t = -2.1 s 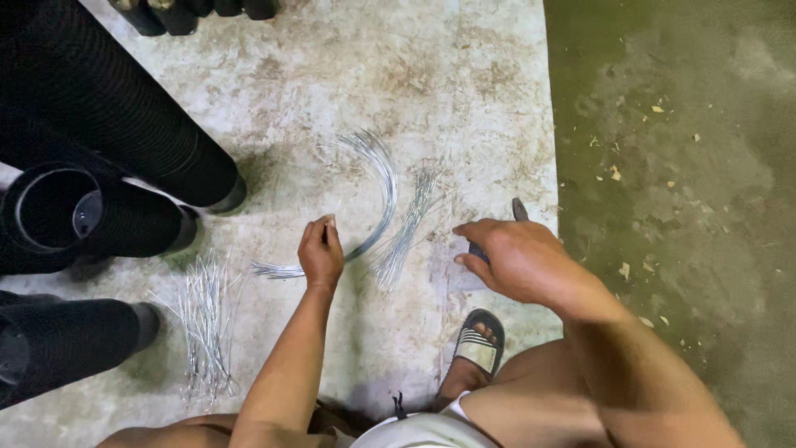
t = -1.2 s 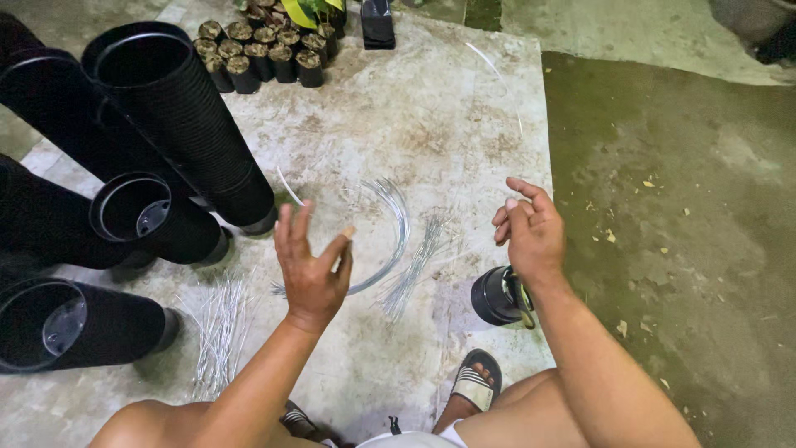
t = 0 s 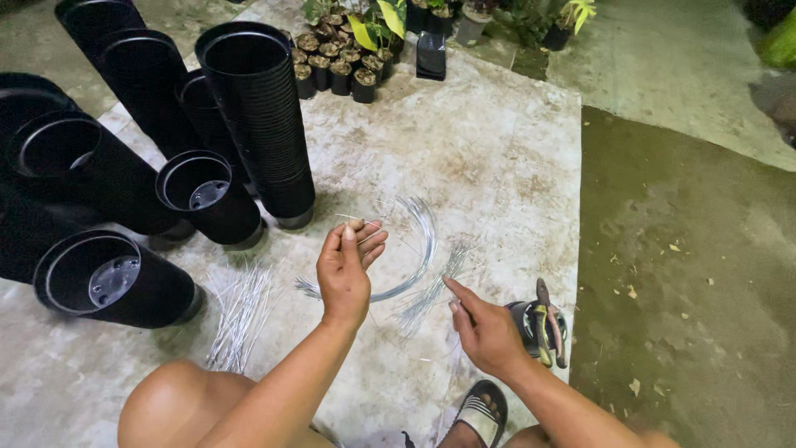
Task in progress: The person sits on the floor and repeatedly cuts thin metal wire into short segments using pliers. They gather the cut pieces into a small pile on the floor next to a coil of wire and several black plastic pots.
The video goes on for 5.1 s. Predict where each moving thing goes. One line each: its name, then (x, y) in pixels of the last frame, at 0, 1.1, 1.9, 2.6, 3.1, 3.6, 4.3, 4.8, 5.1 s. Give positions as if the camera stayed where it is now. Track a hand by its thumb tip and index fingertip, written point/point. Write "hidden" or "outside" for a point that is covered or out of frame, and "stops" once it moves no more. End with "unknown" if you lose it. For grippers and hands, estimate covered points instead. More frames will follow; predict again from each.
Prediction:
long thin metal wire: (364, 224) (439, 274) (448, 286) (410, 323) (417, 303) (428, 301) (428, 297) (410, 251) (404, 271)
left hand: (348, 231)/(362, 225) (434, 280)/(437, 279) (442, 292)/(445, 291) (404, 261)/(412, 260) (395, 251)/(402, 251) (360, 265)/(364, 259) (343, 260)/(341, 254) (379, 272)/(360, 244) (448, 316)/(449, 299)
right hand: (455, 310)/(448, 276) (461, 285)/(466, 261) (458, 292)/(458, 273) (412, 338)/(411, 324) (442, 318)/(441, 313) (495, 316)/(499, 307) (507, 312)/(508, 307) (490, 294)/(491, 297) (476, 301)/(477, 303)

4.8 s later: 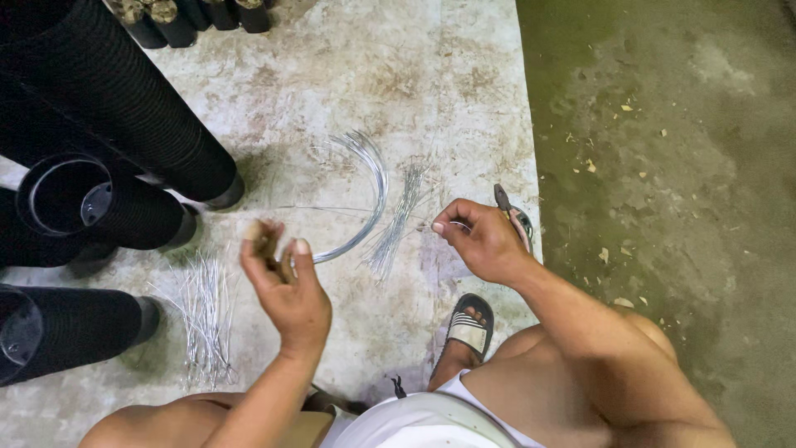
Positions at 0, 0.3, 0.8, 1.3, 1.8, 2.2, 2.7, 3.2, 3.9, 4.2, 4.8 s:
long thin metal wire: (342, 210) (336, 236) (378, 266) (375, 272) (375, 273) (375, 252) (376, 256) (350, 267) (357, 273) (361, 261) (391, 263)
left hand: (302, 248)/(271, 224) (394, 271)/(389, 254) (399, 267)/(397, 257) (393, 264)/(395, 261) (393, 265)/(395, 261) (393, 273)/(390, 278) (398, 273)/(399, 292) (394, 288)/(389, 292) (397, 292)/(393, 298) (399, 290)/(394, 291) (403, 291)/(402, 309)
right hand: (439, 230)/(441, 233) (424, 243)/(426, 244) (406, 264)/(409, 263) (411, 265)/(405, 266) (411, 264)/(410, 266) (408, 275)/(406, 275) (411, 285)/(410, 278) (410, 283)/(408, 289) (423, 291)/(414, 275) (415, 284)/(414, 289) (415, 298)/(416, 290)

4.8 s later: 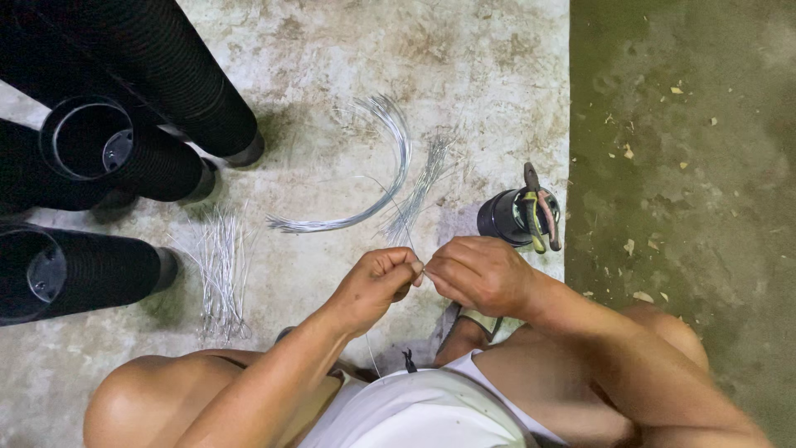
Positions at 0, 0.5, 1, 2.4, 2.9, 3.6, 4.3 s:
long thin metal wire: (409, 239) (407, 248) (450, 233) (340, 143) (321, 144) (355, 113) (439, 189)
short thin metal wire: hidden hidden hidden hidden hidden (377, 214) (487, 188)
left hand: (419, 268)/(417, 287) (409, 252)/(405, 246) (410, 261)/(412, 260) (345, 215)/(367, 212) (326, 199)/(349, 199) (340, 205)/(356, 204) (381, 239)/(393, 253)
right hand: (432, 276)/(434, 268) (440, 250)/(447, 253) (514, 177)/(531, 201) (447, 241)/(445, 233) (417, 283)/(408, 272) (374, 210)/(374, 188) (520, 110)/(531, 70)

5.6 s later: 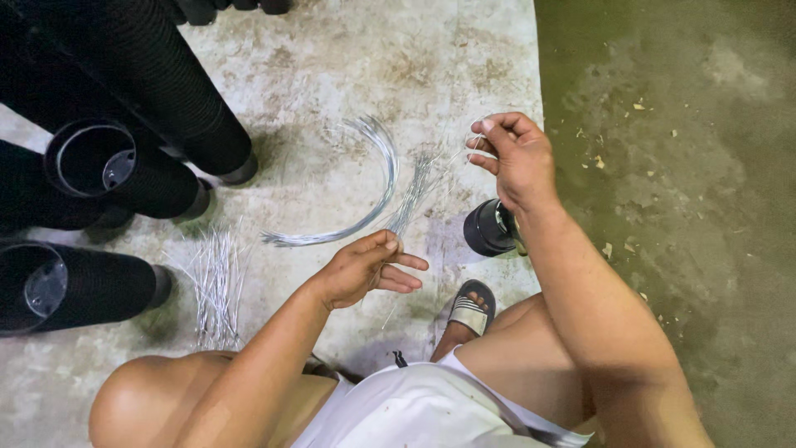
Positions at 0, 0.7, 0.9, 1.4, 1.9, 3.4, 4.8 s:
long thin metal wire: (433, 193) (448, 190) (445, 192) (444, 202) (442, 220) (353, 246) (390, 234)
left hand: (392, 241)/(399, 254) (404, 256)/(417, 263) (402, 254)/(415, 262) (390, 260)/(396, 274) (390, 268)/(395, 282) (390, 234)/(393, 221) (397, 238)/(400, 235)
right hand: (488, 125)/(490, 124) (492, 124)/(495, 124) (489, 126)/(493, 127) (503, 134)/(483, 122) (489, 179)/(475, 174) (414, 217)/(413, 233) (429, 225)/(429, 224)

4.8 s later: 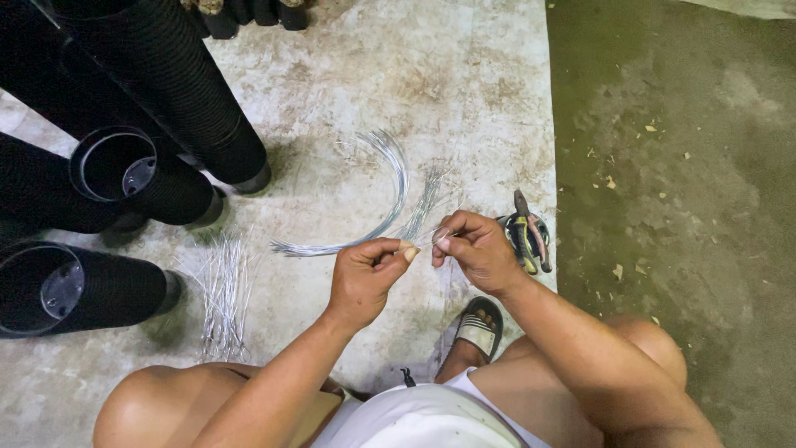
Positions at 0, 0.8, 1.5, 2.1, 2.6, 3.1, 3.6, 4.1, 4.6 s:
long thin metal wire: (404, 251) (394, 274) (378, 263) (405, 284) (371, 264) (381, 269) (399, 281) (365, 267) (379, 274)
left hand: (411, 256)/(414, 253) (419, 281)/(421, 274) (409, 258)/(410, 250) (428, 291)/(433, 289) (411, 265)/(410, 262) (418, 275)/(421, 269) (421, 286)/(425, 279) (408, 261)/(412, 257) (424, 282)/(423, 277)
right hand: (443, 243)/(444, 242) (434, 261)/(435, 256) (430, 274)/(429, 271) (445, 274)/(441, 276) (434, 271)/(426, 274) (440, 272)/(445, 265) (438, 277)/(432, 282) (424, 270)/(425, 280) (438, 278)/(445, 271)

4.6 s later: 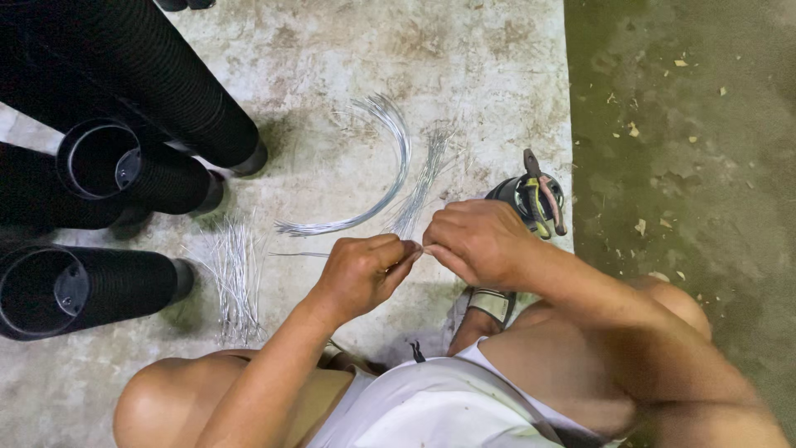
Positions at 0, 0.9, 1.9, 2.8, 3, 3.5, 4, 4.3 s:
long thin metal wire: (367, 254) (377, 257) (380, 255) (364, 264) (359, 261) (370, 249) (367, 205) (360, 204)
left hand: (416, 258)/(414, 253) (401, 253)/(401, 252) (406, 250)/(406, 260) (415, 277)/(401, 279) (411, 277)/(409, 276) (411, 263)/(407, 255) (370, 230)/(366, 217) (408, 229)/(410, 223)
right hand: (430, 253)/(436, 245) (420, 256)/(417, 233) (416, 258)/(421, 243) (431, 258)/(433, 268) (430, 258)/(436, 272) (434, 240)/(435, 246) (440, 215)/(439, 220) (410, 235)/(405, 235)

